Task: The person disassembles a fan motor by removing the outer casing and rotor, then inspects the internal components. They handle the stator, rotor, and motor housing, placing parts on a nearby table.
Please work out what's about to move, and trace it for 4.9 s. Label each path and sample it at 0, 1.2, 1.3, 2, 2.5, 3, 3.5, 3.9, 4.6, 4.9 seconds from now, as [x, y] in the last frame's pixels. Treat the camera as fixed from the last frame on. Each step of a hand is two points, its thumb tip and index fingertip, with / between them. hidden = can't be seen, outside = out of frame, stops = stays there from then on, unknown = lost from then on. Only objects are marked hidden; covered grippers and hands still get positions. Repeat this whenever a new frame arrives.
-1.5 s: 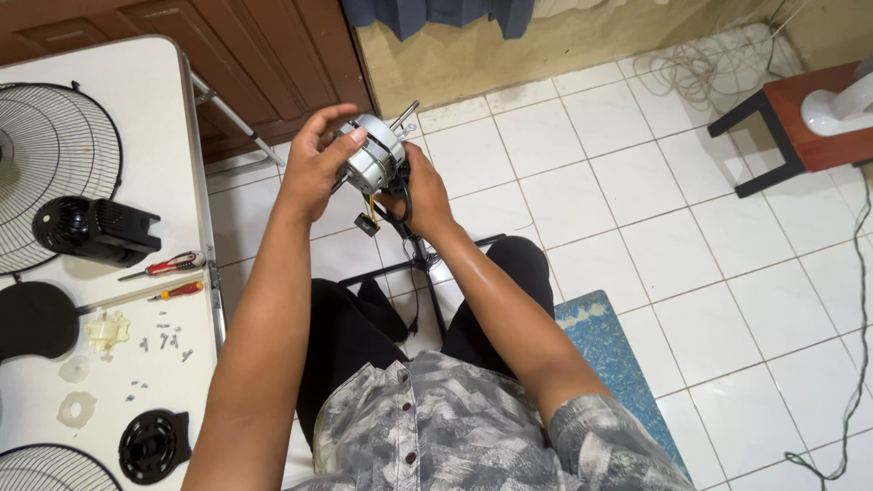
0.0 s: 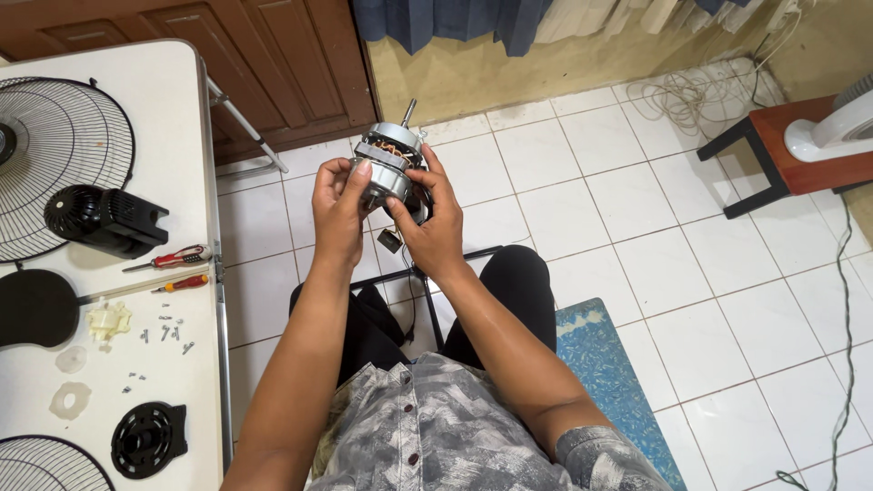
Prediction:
stator with copper windings: [385, 157] [402, 163] [404, 166] [428, 204] [438, 212] [458, 217] [466, 208] [435, 206] [395, 222] [373, 228]
silver rear motor cover: [379, 180] [405, 189] [410, 193] [436, 223] [447, 227] [469, 226] [483, 216] [466, 206] [505, 206] [517, 205]
left hand: [361, 166]/[354, 164] [381, 163]/[378, 166] [386, 170]/[383, 172] [401, 201]/[400, 200] [420, 211]/[414, 205] [440, 215]/[444, 196] [457, 216]/[464, 197] [424, 212]/[428, 183] [373, 226]/[394, 202] [348, 233]/[371, 209]
right hand: [391, 200]/[409, 174] [374, 214]/[434, 163] [377, 209]/[437, 163] [407, 230]/[450, 183] [416, 236]/[459, 179] [437, 243]/[472, 181] [449, 241]/[473, 174] [429, 241]/[456, 163] [497, 228]/[510, 160] [520, 217]/[512, 164]

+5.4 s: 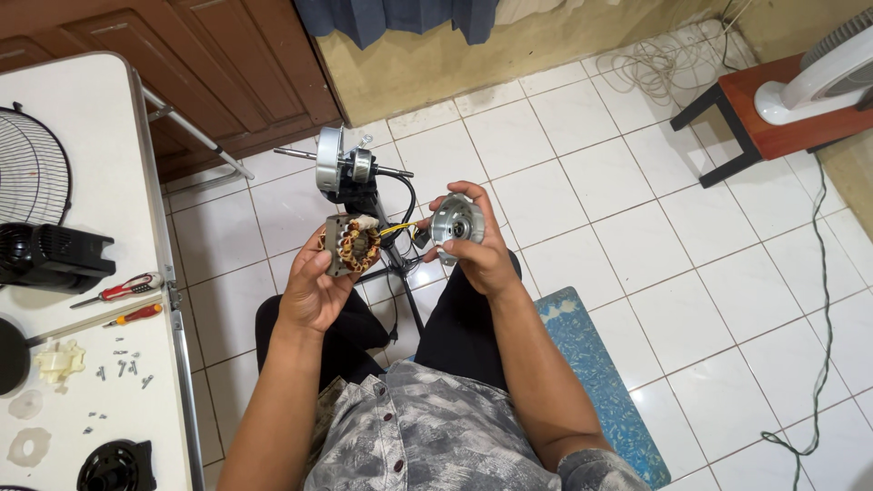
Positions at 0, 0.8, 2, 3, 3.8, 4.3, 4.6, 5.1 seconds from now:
stator with copper windings: [352, 244] [391, 235] [397, 237] [390, 243] [390, 242] [383, 241] [385, 242] [392, 243]
silver rear motor cover: [457, 228] [430, 254] [431, 253] [415, 258] [412, 259] [404, 261] [406, 262] [412, 268]
left hand: [328, 252]/[348, 221] [407, 248]/[374, 210] [409, 252]/[379, 218] [392, 253]/[375, 232] [387, 253]/[374, 237] [380, 250]/[369, 237] [382, 252]/[371, 239] [388, 253]/[378, 240]
right hand: [446, 244]/[452, 186] [401, 278]/[413, 210] [403, 272]/[417, 212] [387, 277]/[407, 221] [386, 279]/[405, 225] [377, 275]/[398, 224] [380, 277]/[401, 225] [387, 281]/[409, 228]

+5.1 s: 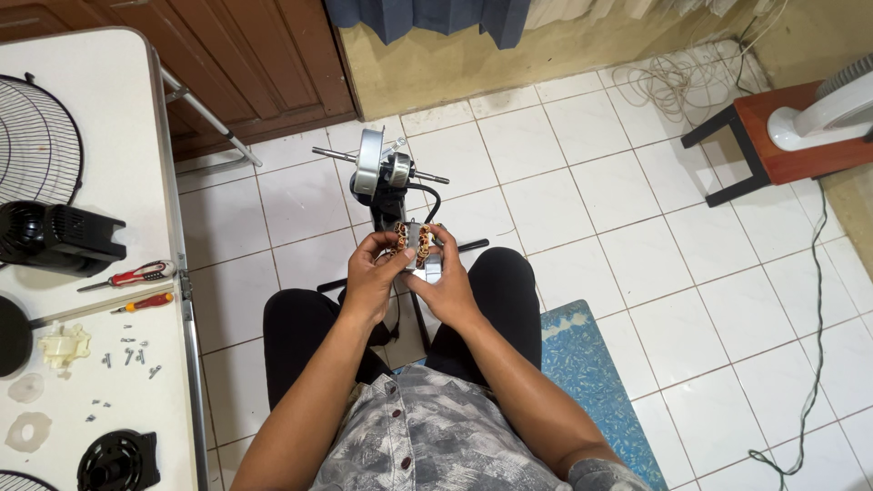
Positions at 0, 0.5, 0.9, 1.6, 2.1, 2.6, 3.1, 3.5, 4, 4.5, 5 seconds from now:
left hand: [409, 251]/[399, 237] [406, 250]/[398, 237] [403, 250]/[395, 238] [403, 251]/[397, 240] [402, 252]/[393, 233] [403, 258]/[388, 219] [403, 254]/[400, 223] [404, 257]/[401, 224] [405, 257]/[402, 228] stops

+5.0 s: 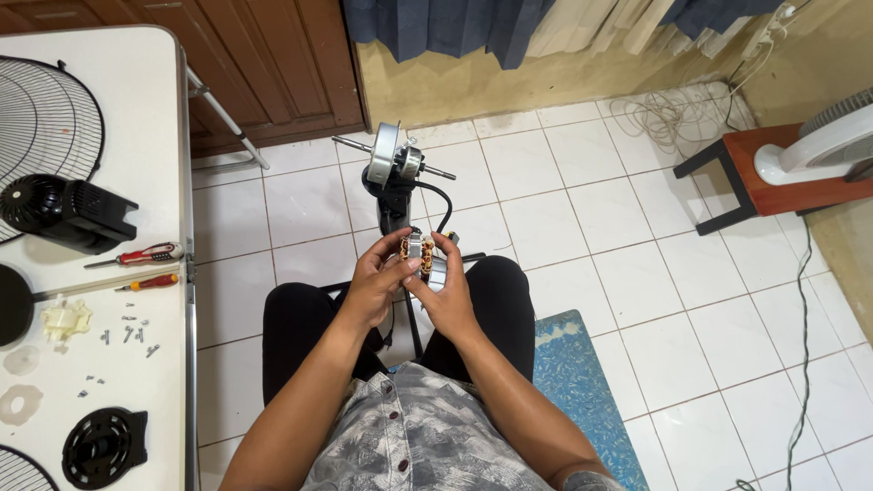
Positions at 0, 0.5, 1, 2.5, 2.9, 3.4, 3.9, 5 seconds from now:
stator with copper windings: [416, 251] [417, 253] [416, 253] [416, 262] [417, 264] stops
left hand: [413, 263]/[410, 233] [415, 262]/[413, 234] [414, 264]/[412, 236] [414, 270]/[412, 244] [415, 271]/[412, 247] stops
right hand: [407, 278]/[432, 236] [405, 282]/[431, 236] [405, 283]/[430, 237] [408, 288]/[428, 244] [406, 286]/[429, 247] [406, 288]/[428, 248] stops

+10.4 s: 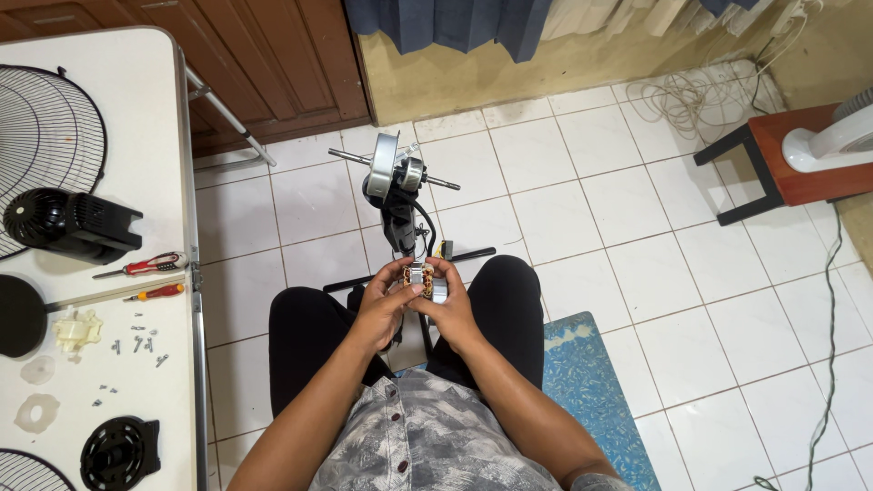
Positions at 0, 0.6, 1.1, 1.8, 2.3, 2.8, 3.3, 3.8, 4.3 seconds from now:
stator with copper windings: [417, 277] [418, 278] [417, 278] [417, 281] [418, 281] [416, 273] [416, 266] [408, 262] [403, 256]
silver rear motor cover: [439, 289] [439, 290] [439, 291] [439, 292] [440, 292] [438, 287] [438, 281] [427, 277] [458, 266]
left hand: [417, 286]/[413, 260] [418, 286]/[413, 262] [416, 287]/[412, 263] [416, 289]/[412, 264] [417, 288]/[412, 264] [415, 282]/[413, 256] [414, 277]/[413, 246] [398, 260]/[412, 235] [374, 253]/[401, 223]
right hand: [410, 301]/[426, 261] [411, 302]/[425, 263] [412, 302]/[424, 264] [410, 305]/[425, 265] [411, 304]/[425, 265] [406, 300]/[427, 257] [405, 297]/[428, 245] [389, 293]/[423, 231] [430, 272]/[443, 227]

